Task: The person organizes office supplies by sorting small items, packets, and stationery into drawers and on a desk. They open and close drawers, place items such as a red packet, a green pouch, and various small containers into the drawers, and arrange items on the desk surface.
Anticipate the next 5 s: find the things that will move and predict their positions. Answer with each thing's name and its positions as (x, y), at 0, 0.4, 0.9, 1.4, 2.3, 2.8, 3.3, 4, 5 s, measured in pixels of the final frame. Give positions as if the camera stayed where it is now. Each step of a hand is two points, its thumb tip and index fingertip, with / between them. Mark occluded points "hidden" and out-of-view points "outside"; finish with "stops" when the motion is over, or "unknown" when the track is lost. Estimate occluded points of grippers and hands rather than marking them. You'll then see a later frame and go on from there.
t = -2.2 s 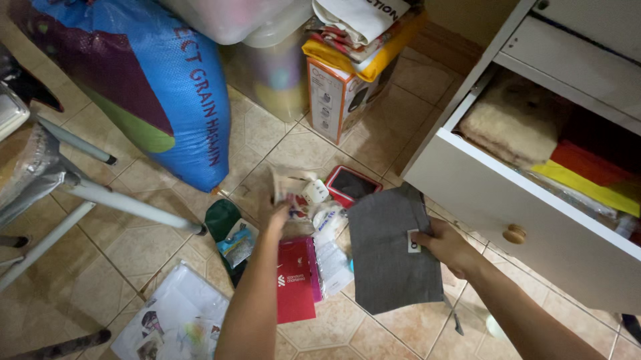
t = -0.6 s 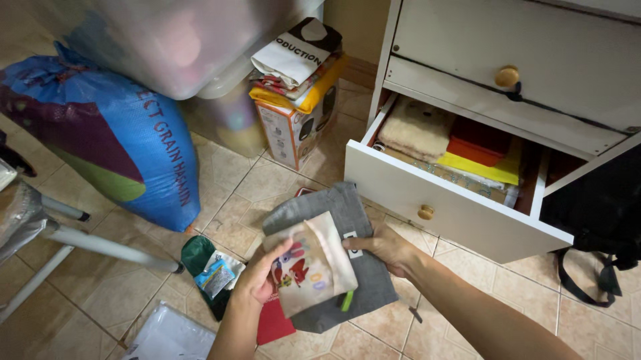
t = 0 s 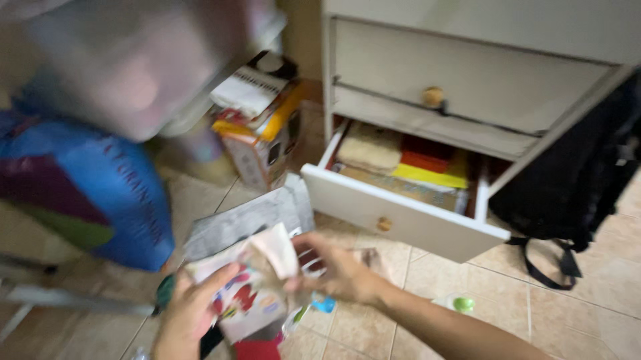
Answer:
grey BDO fabric pouch: (250, 225) (255, 248) (256, 249) (258, 248) (294, 200) (282, 233) (288, 256) (285, 237) (279, 231)
cream cartoon-print pouch: (248, 285) (317, 179) (383, 130) (363, 170) (372, 162) stops
left hand: (231, 269)/(234, 255) (201, 226)/(218, 211) (204, 243)/(213, 240) (208, 243)/(216, 229) (258, 247)/(247, 212) (266, 248)/(282, 237) (263, 239)/(275, 227) (238, 230)/(211, 200) (288, 242)/(286, 229)
right hand: (293, 285)/(290, 248) (359, 179)/(355, 158) (414, 131)/(404, 114) (380, 172)/(371, 153) (330, 245)/(316, 231) (307, 269)/(300, 246) (318, 293)/(327, 276) (334, 253)/(334, 238) (330, 254)/(332, 225)

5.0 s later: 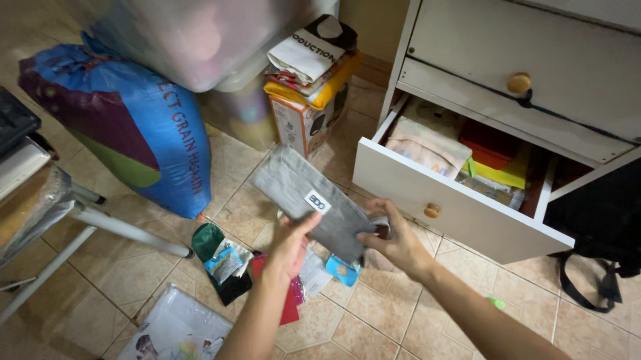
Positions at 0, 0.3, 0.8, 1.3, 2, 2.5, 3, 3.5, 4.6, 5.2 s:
grey BDO fabric pouch: (312, 205) (337, 223) (345, 224) (349, 227) (350, 226) (344, 185) (478, 58) (409, 164) (462, 199) (450, 188)
cream cartoon-print pouch: (429, 148) (429, 148) (429, 148) (429, 148) (429, 148) (429, 148) (426, 172) (434, 156) (428, 169) (436, 158)
pink TGP packet: (297, 290) (297, 290) (297, 290) (284, 236) (300, 251) (346, 242) (510, 131) (468, 187) (497, 182) (521, 186)
red paper envelope with logos: (280, 295) (280, 295) (280, 295) (282, 259) (263, 246) stops
left hand: (320, 217)/(319, 204) (336, 233)/(335, 219) (289, 266)/(279, 244) (281, 231)/(278, 229) (311, 224)/(311, 214) (332, 210)/(319, 193) (406, 149)/(408, 136) (403, 151)/(410, 133) (398, 177)/(423, 161) (411, 167)/(423, 138)
right hand: (360, 236)/(365, 209) (354, 227)/(347, 213) (355, 220)/(352, 209) (359, 224)/(357, 217) (355, 221)/(352, 217) (360, 233)/(356, 213) (518, 148)/(511, 113) (452, 197)/(438, 174) (498, 199)/(485, 185) (486, 201)/(484, 188)

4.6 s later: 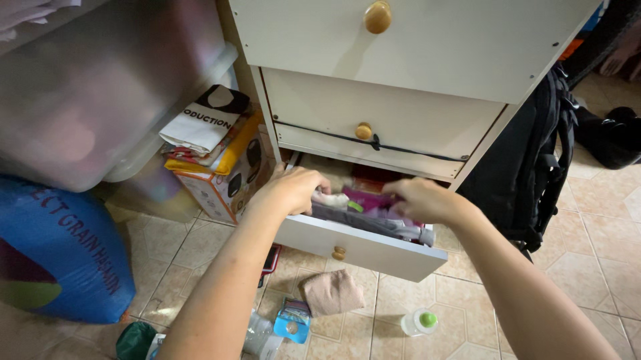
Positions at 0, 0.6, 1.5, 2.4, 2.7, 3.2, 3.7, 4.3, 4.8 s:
grey BDO fabric pouch: (366, 220) (352, 213) (345, 209) (347, 212) (347, 212) (347, 212) hidden hidden hidden
cream cartoon-print pouch: (330, 199) (337, 186) (337, 184) (325, 165) (317, 195) (325, 175) (323, 199) stops
pink TGP packet: (373, 203) (390, 204) (385, 203) (397, 168) (405, 191) (384, 220) (381, 225) (385, 222) (377, 223)
left hand: (305, 213)/(325, 191) (317, 200)/(320, 170) (301, 200)/(308, 182) (296, 148)/(305, 137) (298, 165)/(311, 157) (306, 147)/(315, 143) (311, 177)/(323, 166) (310, 191)/(309, 173) (299, 186)/(305, 180)
right hand: (399, 210)/(387, 199) (388, 215)/(385, 203) (385, 223)/(386, 204) (416, 165)/(415, 158) (417, 176)/(413, 165) (393, 206)/(389, 202) (378, 218)/(375, 201) (401, 227)/(391, 200) (387, 233)/(370, 219)

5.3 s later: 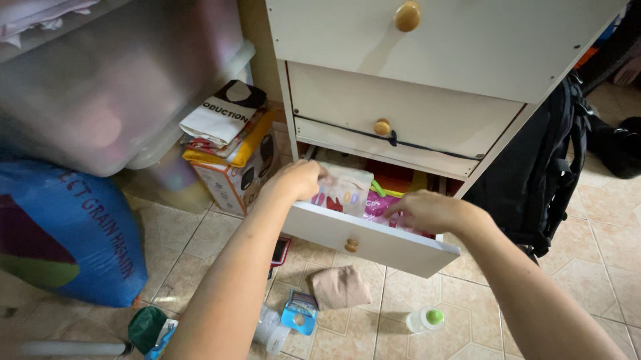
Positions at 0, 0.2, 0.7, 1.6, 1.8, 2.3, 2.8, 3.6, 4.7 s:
cream cartoon-print pouch: (343, 190) (319, 176) stops
blue and clear packet of clips: (163, 340) (163, 340) (163, 340) (183, 333) (175, 336) (177, 286) (291, 221) (373, 189) (391, 229)
blue carded stationery pack: (299, 313) (299, 313) (299, 313) (308, 305) (301, 304) (250, 277) (325, 185) (390, 218) (390, 218)
left hand: (307, 182)/(328, 173) (284, 166)/(293, 152) (199, 276)/(192, 267) (183, 333)/(171, 318) (178, 351)/(161, 338) (184, 293)/(174, 283) (274, 238)/(301, 221) (355, 196)/(374, 172) (357, 204)/(361, 204)
right hand: (398, 221)/(383, 215) (394, 201)/(381, 192) (260, 276)/(249, 272) (315, 307)/(292, 285) (308, 298)/(287, 283) (261, 286)/(254, 254) (335, 199)/(330, 181) (405, 207)/(399, 179) (408, 242)/(403, 222)

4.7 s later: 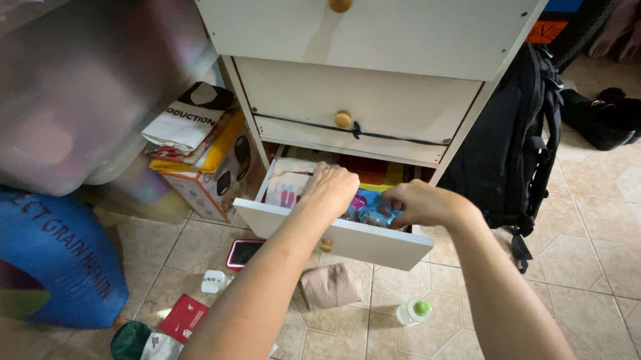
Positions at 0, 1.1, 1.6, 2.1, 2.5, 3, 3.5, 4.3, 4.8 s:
red paper envelope with logos: (186, 318) (186, 318) (186, 318) (186, 318) (186, 318) (186, 318) (186, 318) (210, 310) (194, 306)
blue and clear packet of clips: (373, 216) hidden (385, 201) hidden hidden hidden hidden hidden hidden
red phone armband case: (245, 255) (245, 255) (245, 255) (245, 255) (245, 255) (245, 255) (251, 249) (258, 241) (233, 240)
white drawer with wooden knob: (330, 240) (330, 240) (328, 219) (342, 222) (331, 217) (331, 217) (331, 217) (331, 217) hidden
white drawer with black cord: (344, 119) (344, 119) (344, 119) (357, 121) (330, 181) (328, 217) stops
left hand: (339, 194)/(343, 193) (297, 251)/(286, 236) (331, 225)/(324, 227) (339, 185)/(340, 184) (295, 235)/(286, 217) (225, 213)/(221, 178) (227, 203)/(222, 164) (219, 315)/(208, 320) (208, 316)/(206, 313)
right hand: (389, 228)/(385, 208) (330, 208)/(327, 194) (349, 135)/(346, 114) (344, 131)/(344, 120) (331, 209)/(319, 186) (328, 274)/(308, 239) (328, 290)/(325, 273) (278, 239)/(285, 238) (254, 247)/(255, 240)

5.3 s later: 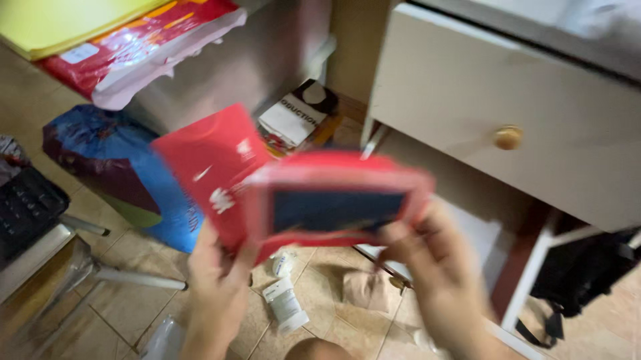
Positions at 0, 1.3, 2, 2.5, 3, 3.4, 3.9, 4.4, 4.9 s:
red paper envelope with logos: (215, 175) (390, 204) (417, 212) (430, 228) (389, 229) (372, 226) hidden hidden hidden
red phone armband case: (335, 205) (419, 164) (406, 159) (406, 159) (406, 159) (406, 159) (406, 159) (406, 159) hidden
clear and white plastic packet: (285, 305) (285, 305) (285, 305) (285, 305) (285, 305) (285, 305) (285, 305) (285, 305) (289, 321)
left hand: (256, 239)/(243, 213) (374, 208)/(374, 177) (408, 218)/(410, 186) (356, 198)/(359, 174) (303, 189)/(308, 175) (309, 190)/(314, 177) (282, 205)/(288, 193) (243, 288)/(228, 284) (245, 294)/(216, 305)
right hand: (390, 232)/(391, 224) (466, 153)/(466, 155) (461, 191)/(445, 193) (437, 207)/(426, 188) (400, 218)/(385, 189) (411, 239)/(393, 205) (408, 280)/(382, 240) (293, 292)/(307, 273) (301, 321)/(308, 304)

